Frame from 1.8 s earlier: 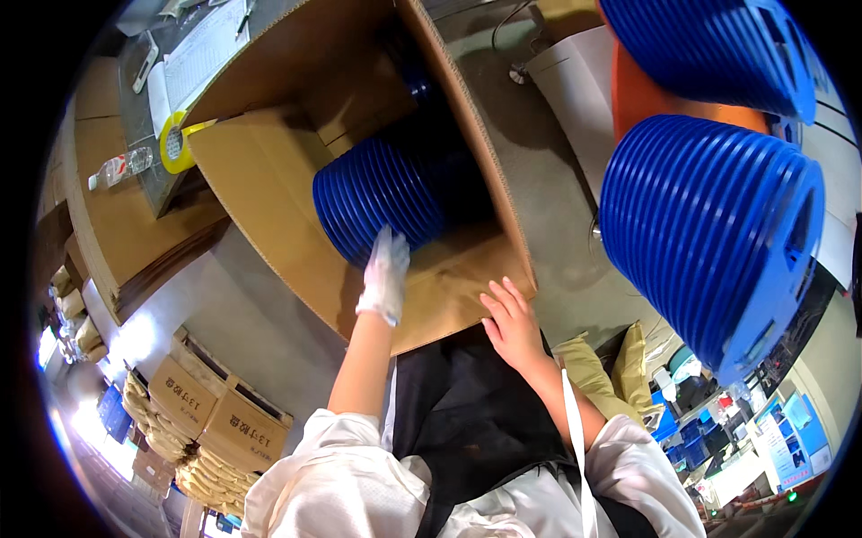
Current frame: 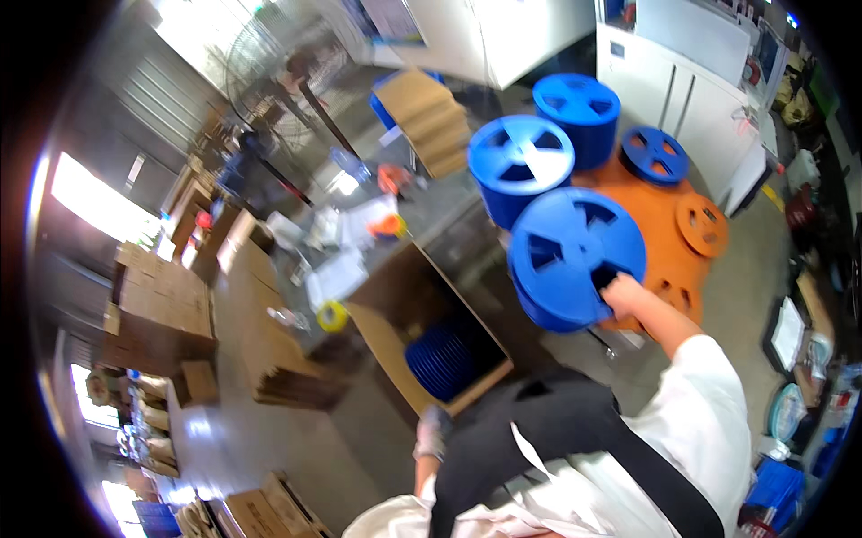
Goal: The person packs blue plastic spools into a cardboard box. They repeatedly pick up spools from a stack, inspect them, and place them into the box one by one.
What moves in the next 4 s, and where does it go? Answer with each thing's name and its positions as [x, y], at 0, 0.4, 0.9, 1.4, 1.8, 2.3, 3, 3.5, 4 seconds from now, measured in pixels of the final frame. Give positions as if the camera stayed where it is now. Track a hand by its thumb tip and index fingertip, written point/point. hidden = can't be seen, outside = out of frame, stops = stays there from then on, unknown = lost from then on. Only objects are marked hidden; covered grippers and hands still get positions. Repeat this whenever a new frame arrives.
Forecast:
stack of blue spools: [576, 258] [589, 249] [570, 255] [576, 231] [464, 327] [443, 326] [461, 308] [483, 312] [478, 322]
blue plastic spool: [580, 249] [594, 242] [574, 252] [606, 228] [472, 322] [451, 325] [452, 298] [363, 307] [363, 312]
left hand: [446, 418]/[445, 420] [457, 377]/[460, 379] [456, 383]/[456, 382] [437, 385]/[441, 378] [369, 342]/[369, 328] [398, 328]/[392, 307] [416, 369]/[422, 348] [351, 374]/[357, 361] [352, 374]/[358, 364]
right hand: [616, 314]/[614, 300] [611, 318]/[606, 309] [579, 329]/[578, 317] [536, 305]/[550, 295] [551, 341]/[526, 350] [498, 344]/[481, 356] [506, 277]/[484, 289] [518, 290]/[500, 287] [518, 316]/[503, 311]

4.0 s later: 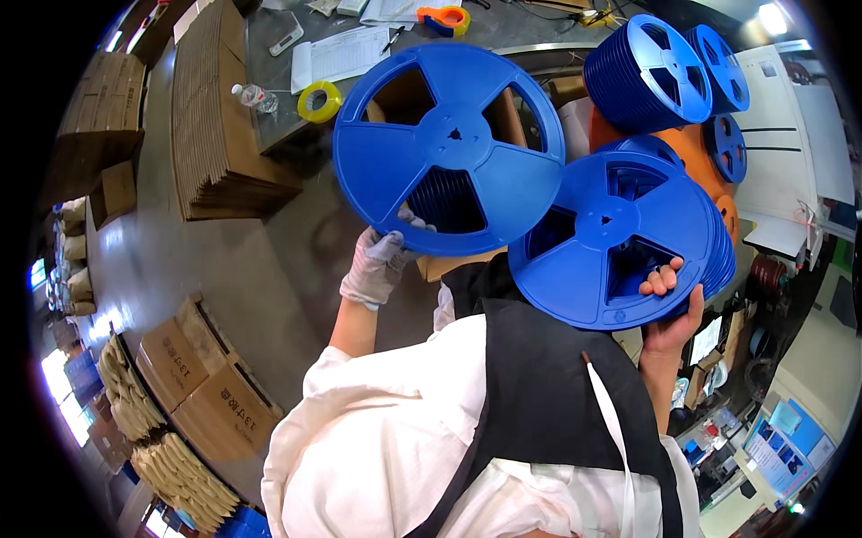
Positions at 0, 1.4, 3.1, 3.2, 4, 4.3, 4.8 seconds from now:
stack of blue spools: [621, 237] [640, 250] [626, 236] [627, 237] [643, 246] [647, 244] [627, 206]
blue plastic spool: [607, 225] [627, 238] [480, 146] [474, 147] [458, 136] hidden hidden
blue plastic spool: hidden hidden [614, 225] [615, 225] [632, 235] [635, 234] [599, 194]
left hand: [401, 234]/[407, 214] [457, 183]/[447, 178] [443, 228]/[441, 207] [442, 226]/[439, 204] [469, 157]/[458, 149] [458, 194]/[444, 185] [396, 242]/[400, 230]
right hand: [702, 289]/[675, 260] [690, 312]/[673, 289] [706, 271]/[680, 251] [705, 272]/[680, 251] [696, 291]/[674, 272] [697, 295]/[675, 275] [627, 221]/[613, 208]

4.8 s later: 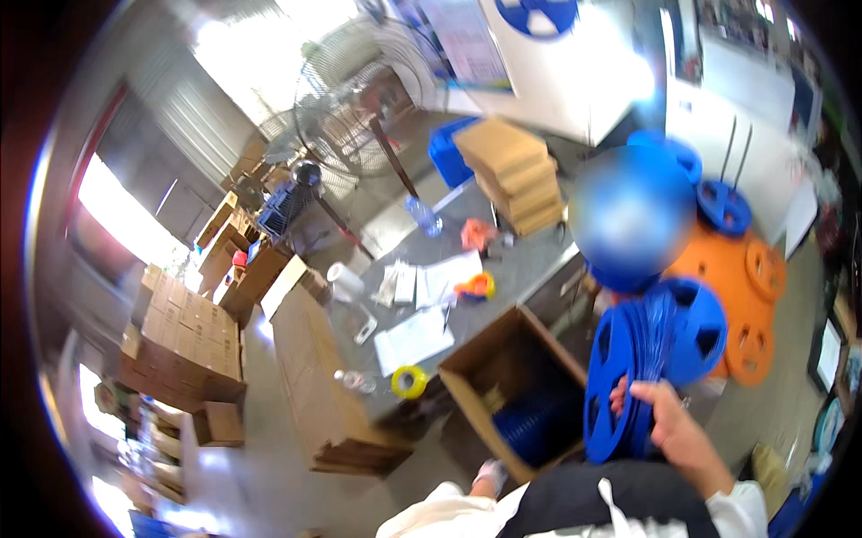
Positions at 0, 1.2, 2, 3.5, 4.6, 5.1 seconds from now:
stack of blue spools: [630, 377] [610, 386] [624, 378] [611, 386] [623, 384] [646, 378]
blue plastic spool: [607, 383] [594, 385] [620, 374] [603, 378] [505, 386] [513, 380]
blue plastic spool: hidden hidden hidden hidden [609, 386] [630, 380]
left hand: [503, 474]/[504, 464] [529, 428]/[522, 423] [557, 433]/[573, 423] [565, 452]/[576, 422] [505, 433]/[506, 422] [526, 392]/[521, 390]
right hand: [633, 387]/[623, 384] [639, 374]/[627, 389] [737, 362]/[708, 387] [702, 349]/[675, 374] [675, 380]/[652, 387] [687, 398]/[669, 400]

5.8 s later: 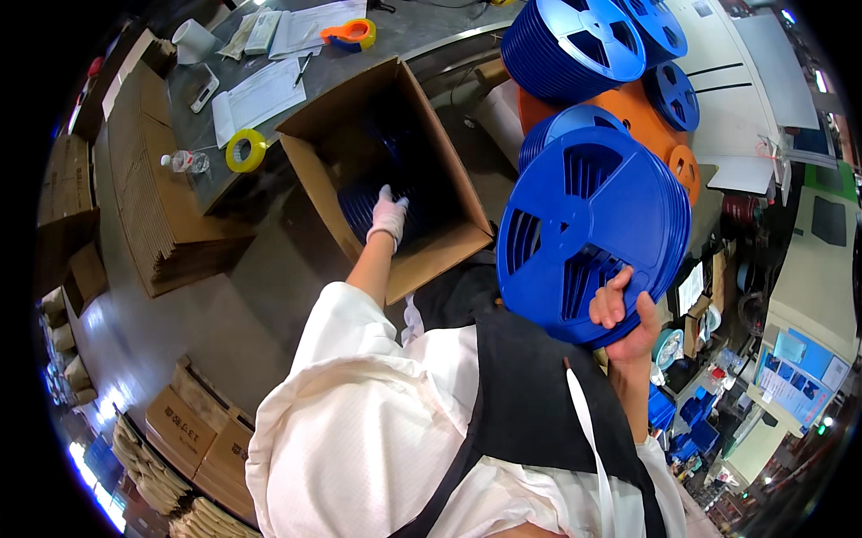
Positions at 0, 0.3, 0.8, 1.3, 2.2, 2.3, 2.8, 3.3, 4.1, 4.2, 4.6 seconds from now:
stack of blue spools: [593, 235] [580, 224] [563, 215] [547, 234] [538, 237] [540, 236] [564, 230] [572, 230] [553, 205] [543, 208] [559, 240]
blue plastic spool: [568, 227] [572, 216] [555, 206] [527, 215] [364, 187] [357, 196] [376, 161] [392, 161] hidden hidden hidden
blue plastic spool: hidden hidden hidden hidden [517, 229] [518, 229] [542, 221] [553, 220] [544, 192] [532, 193] [457, 183]
left hand: [405, 201]/[386, 186] [428, 247]/[420, 207] [447, 251]/[465, 242] [427, 266]/[438, 253] [367, 251]/[359, 234] [372, 236]/[363, 226] [390, 184]/[380, 179] [407, 199]/[381, 180] [437, 243]/[449, 231] [432, 248]/[442, 236] [414, 282]/[414, 265]
right hand: [652, 297]/[620, 283] [687, 284]/[662, 284] [688, 274]/[663, 277] [679, 249]/[644, 242] [603, 248]/[573, 234] [600, 252]/[573, 238] [607, 268]/[588, 253] [618, 263]/[599, 255] [692, 247]/[662, 257] [686, 240]/[657, 249] [634, 225]/[573, 212]

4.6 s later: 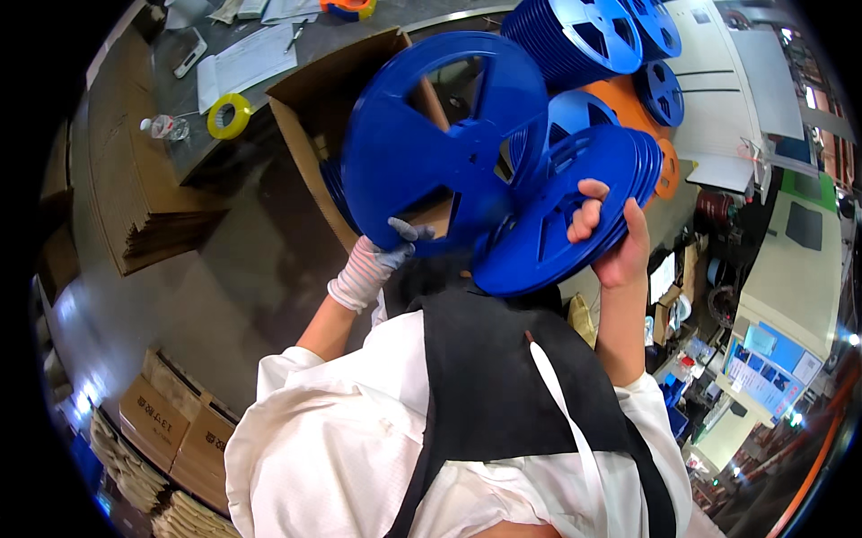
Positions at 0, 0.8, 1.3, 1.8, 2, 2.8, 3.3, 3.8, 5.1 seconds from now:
stack of blue spools: [568, 208] [545, 186] [555, 191] [567, 178] [553, 176] [536, 170] [516, 179] [540, 171] [555, 151]
blue plastic spool: [461, 151] [347, 155] [361, 133] hidden hidden hidden hidden hidden hidden
blue plastic spool: [552, 208] [525, 181] [536, 186] [561, 176] [552, 179] [527, 153] [328, 172] [324, 172] [312, 172]
blue plastic spool: hidden hidden hidden hidden hidden hidden [497, 180] [532, 162] [553, 134]
left hand: [411, 249]/[412, 231] [366, 189]/[358, 181] [377, 157]/[367, 150] [386, 176]/[368, 151] [407, 133]/[384, 100] [437, 169]/[420, 135] [310, 203]/[372, 163] [301, 205]/[370, 165] [320, 191]/[328, 158]
right hand: [640, 198]/[582, 183] [619, 213]/[584, 208] [624, 227]/[586, 220] [687, 246]/[650, 239] [684, 243]/[651, 243] [678, 220]/[634, 210] [575, 197]/[552, 192] [651, 212]/[617, 184] [678, 223]/[651, 187]

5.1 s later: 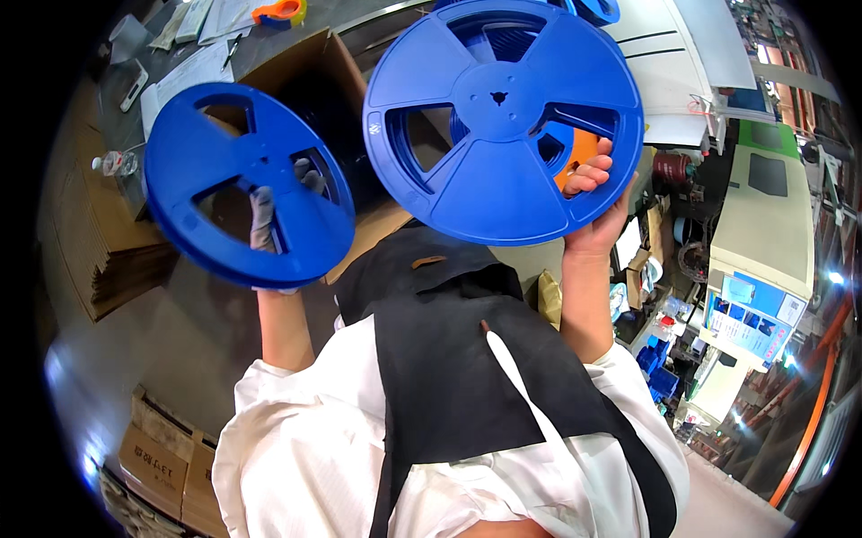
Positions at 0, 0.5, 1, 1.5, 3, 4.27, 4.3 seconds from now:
stack of blue spools: [502, 118] [507, 74] [525, 130] [521, 125] [369, 132] [499, 101] [495, 98]
blue plastic spool: [259, 172] [316, 151] hidden hidden [335, 152] [218, 214] [217, 212]
blue plastic spool: [498, 102] [345, 137] [307, 129] [272, 171] [360, 141] [231, 192] [230, 190]
left hand: [268, 190]/[273, 157] [370, 154]/[383, 120] [283, 167]/[341, 120] [252, 226]/[314, 182] [336, 160]/[392, 143] [255, 203]/[253, 173] [253, 203]/[252, 172]
right hand: [640, 173]/[606, 140] [581, 169]/[542, 122] [635, 166]/[600, 143] [642, 176]/[607, 149] [384, 215]/[380, 173] [614, 163]/[597, 130] [613, 162]/[595, 127]

